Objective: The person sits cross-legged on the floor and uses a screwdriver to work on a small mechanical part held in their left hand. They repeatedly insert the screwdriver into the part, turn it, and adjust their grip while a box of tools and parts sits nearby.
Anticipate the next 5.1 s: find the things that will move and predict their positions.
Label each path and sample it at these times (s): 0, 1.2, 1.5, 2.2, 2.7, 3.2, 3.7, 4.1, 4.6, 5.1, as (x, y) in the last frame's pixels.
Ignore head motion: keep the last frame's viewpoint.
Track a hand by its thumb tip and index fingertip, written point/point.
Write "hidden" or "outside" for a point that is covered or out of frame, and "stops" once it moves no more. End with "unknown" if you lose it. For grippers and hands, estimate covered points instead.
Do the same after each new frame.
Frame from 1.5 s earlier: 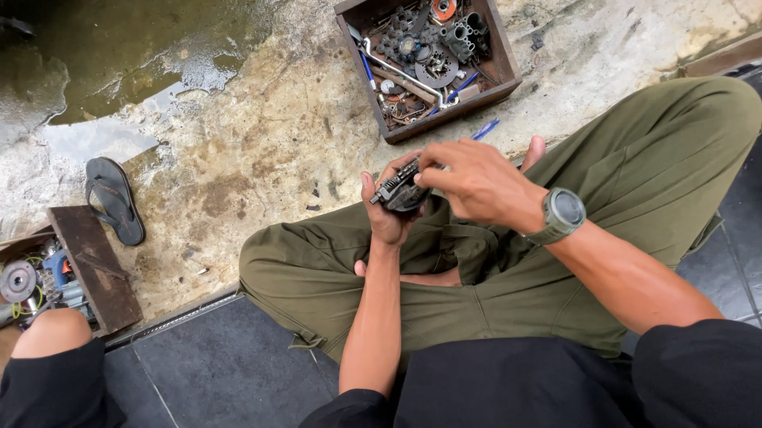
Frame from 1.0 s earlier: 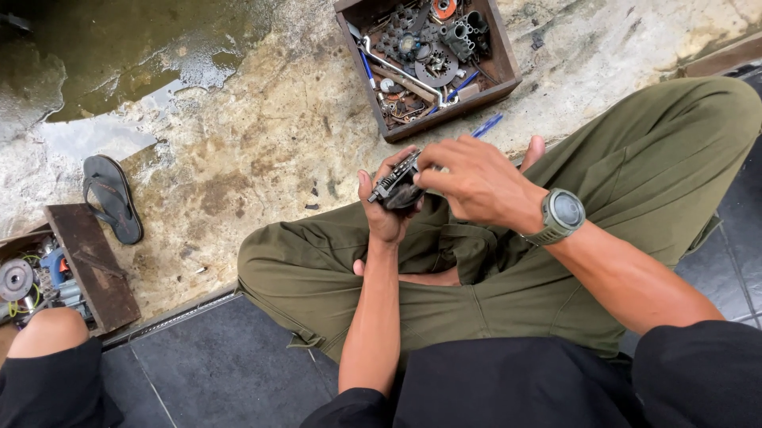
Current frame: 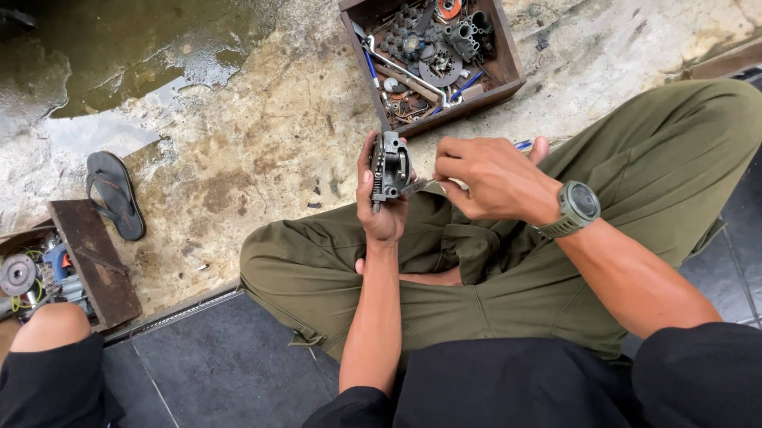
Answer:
small grey metal mechanism with spring: (389, 168) (389, 171) (393, 168) (413, 178) (417, 180) (418, 181) (391, 165) (391, 164) (388, 168) (390, 171)
blue-handled toothbrush-like tool: (464, 170) (471, 148) (461, 148) (459, 157) (462, 164) (466, 167) (481, 141) (467, 141) (455, 157) (463, 150)
left hand: (367, 176)/(369, 135) (366, 177)/(367, 133) (381, 179)/(371, 140) (441, 200)/(395, 150) (436, 202)/(398, 159) (435, 205)/(400, 166) (388, 175)/(371, 150) (377, 176)/(369, 146) (363, 170)/(371, 150) (364, 169)/(364, 137)
right hand: (444, 181)/(447, 181) (451, 157)/(446, 155) (444, 152)/(438, 142) (432, 186)/(410, 142) (439, 173)/(408, 144) (449, 159)/(399, 145) (462, 138)/(431, 116) (449, 140)/(440, 132) (447, 167)/(433, 175) (454, 156)/(438, 164)

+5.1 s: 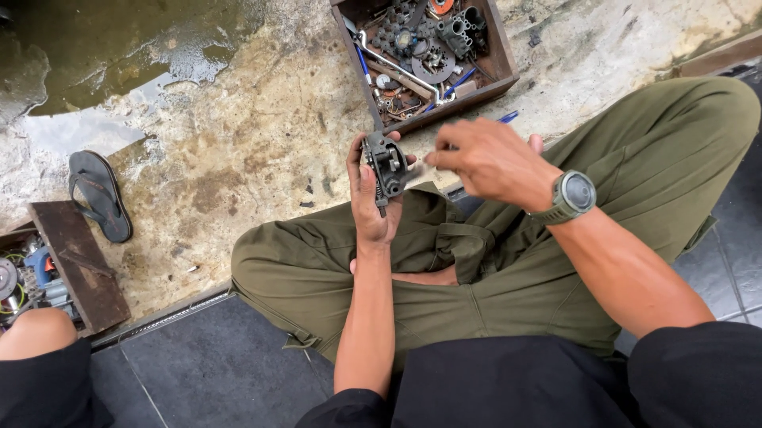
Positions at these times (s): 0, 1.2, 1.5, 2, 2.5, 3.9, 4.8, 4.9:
small grey metal mechanism with spring: (386, 168) (388, 166) (387, 166) (388, 168) (391, 168) (411, 179) (403, 179) (404, 179)
blue-handled toothbrush-like tool: (460, 146) (449, 156) (454, 152) (455, 151) (480, 120) (481, 109) (472, 123) (474, 127)
left hand: (360, 166)/(360, 133) (366, 167)/(363, 134) (368, 166)/(362, 134) (367, 168)/(362, 135) (369, 166)/(371, 133) (390, 178)/(411, 140) (372, 167)/(403, 145) (369, 164)/(408, 147)
right hand: (450, 153)/(435, 161) (444, 166)/(427, 172) (448, 159)/(432, 166) (448, 157)/(435, 170) (464, 126)/(446, 133) (475, 116)/(446, 119) (455, 138)/(456, 132) (468, 133)/(469, 127)

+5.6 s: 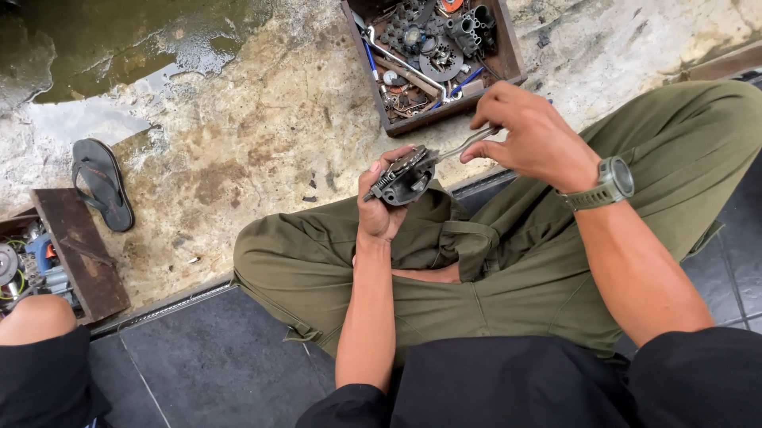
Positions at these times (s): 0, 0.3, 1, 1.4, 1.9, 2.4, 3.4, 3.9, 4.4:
blue-handled toothbrush-like tool: (482, 134) (482, 134) (472, 142) (466, 149) (471, 145) (462, 157) (461, 154) (478, 137) (468, 142)
left hand: (372, 163)/(408, 143) (375, 162)/(412, 144) (375, 162)/(414, 147) (384, 163)/(415, 148) (388, 164)/(417, 150) (391, 165)/(420, 152) (388, 165)/(418, 151) (379, 165)/(412, 149) (373, 167)/(410, 143)
right hand: (463, 155)/(475, 132) (463, 157)/(482, 132) (457, 153)/(472, 136) (444, 174)/(456, 152) (451, 167)/(467, 145) (439, 180)/(449, 169) (438, 178)/(452, 165) (467, 147)/(482, 133) (456, 153)/(468, 143)

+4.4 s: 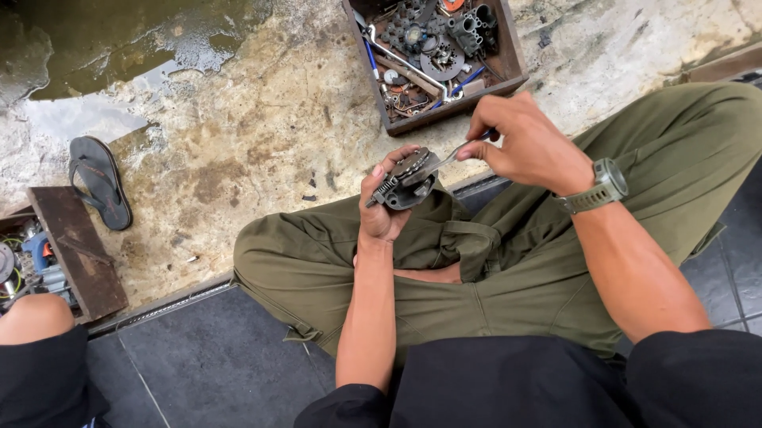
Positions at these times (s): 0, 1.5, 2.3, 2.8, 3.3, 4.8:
small grey metal mechanism with spring: (405, 181) (392, 182) (398, 181) (401, 182) (404, 181) (390, 161)
left hand: (375, 166)/(413, 143) (354, 165)/(395, 154) (360, 164)/(385, 164) (372, 166)/(402, 133) (369, 164)/(402, 147) (374, 163)/(380, 134)
right hand: (459, 154)/(472, 143) (463, 152)/(480, 148) (470, 149)/(487, 145) (477, 144)/(493, 137) (476, 144)/(492, 139) (461, 126)/(489, 122)

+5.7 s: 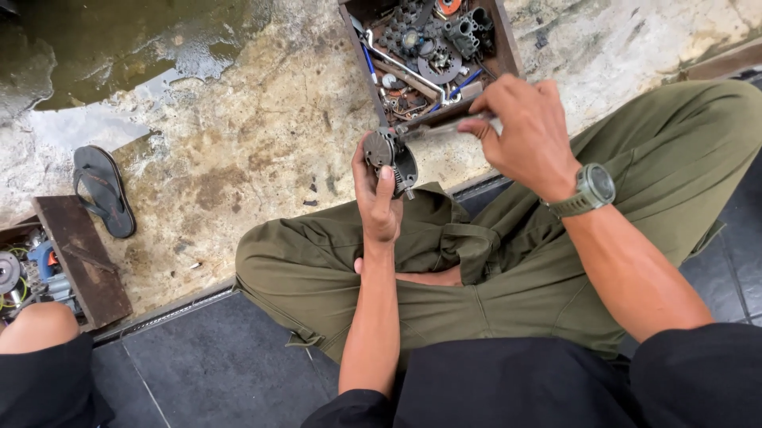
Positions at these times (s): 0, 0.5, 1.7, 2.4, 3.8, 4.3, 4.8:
small grey metal mechanism with spring: (391, 160) (388, 162) (397, 170) (403, 170) (405, 169) (400, 173) (402, 180)
blue-handled toothbrush-like tool: (469, 121) (449, 153) (452, 169) (455, 166) (450, 167) (450, 171) (448, 175)
left hand: (389, 171)/(372, 135) (394, 173)/(358, 142) (413, 180)/(378, 145) (421, 182)/(385, 147) (423, 182)/(387, 146) (405, 183)/(382, 145) (413, 184)/(388, 150)
right hand: (457, 119)/(478, 111) (441, 153)/(449, 152) (444, 165)/(458, 174) (443, 159)/(462, 171) (443, 164)/(457, 168) (443, 166)/(465, 178) (439, 168)/(454, 182)

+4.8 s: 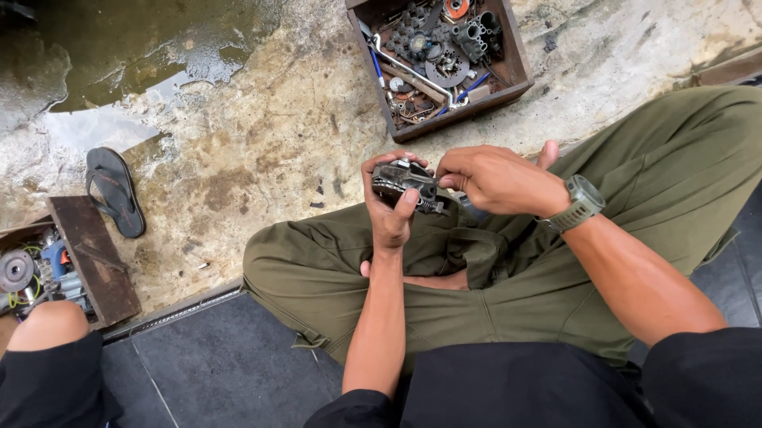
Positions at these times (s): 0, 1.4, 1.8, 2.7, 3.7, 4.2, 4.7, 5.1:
small grey metal mechanism with spring: (405, 187) (404, 190) (403, 191) (403, 190) (383, 189) (393, 186) (381, 184) (381, 186)
left hand: (415, 190)/(391, 157) (403, 197)/(388, 160) (399, 197)/(385, 159) (402, 200)/(388, 161) (374, 196)/(370, 157) (403, 194)/(382, 157) (372, 190)/(363, 156) (371, 191)/(363, 155)
right hand: (442, 175)/(456, 189) (449, 184)/(458, 200) (450, 186)/(463, 200) (440, 187)/(452, 199) (470, 174)/(481, 191) (476, 175)/(471, 171) (440, 164)/(436, 169) (442, 162)/(441, 176)

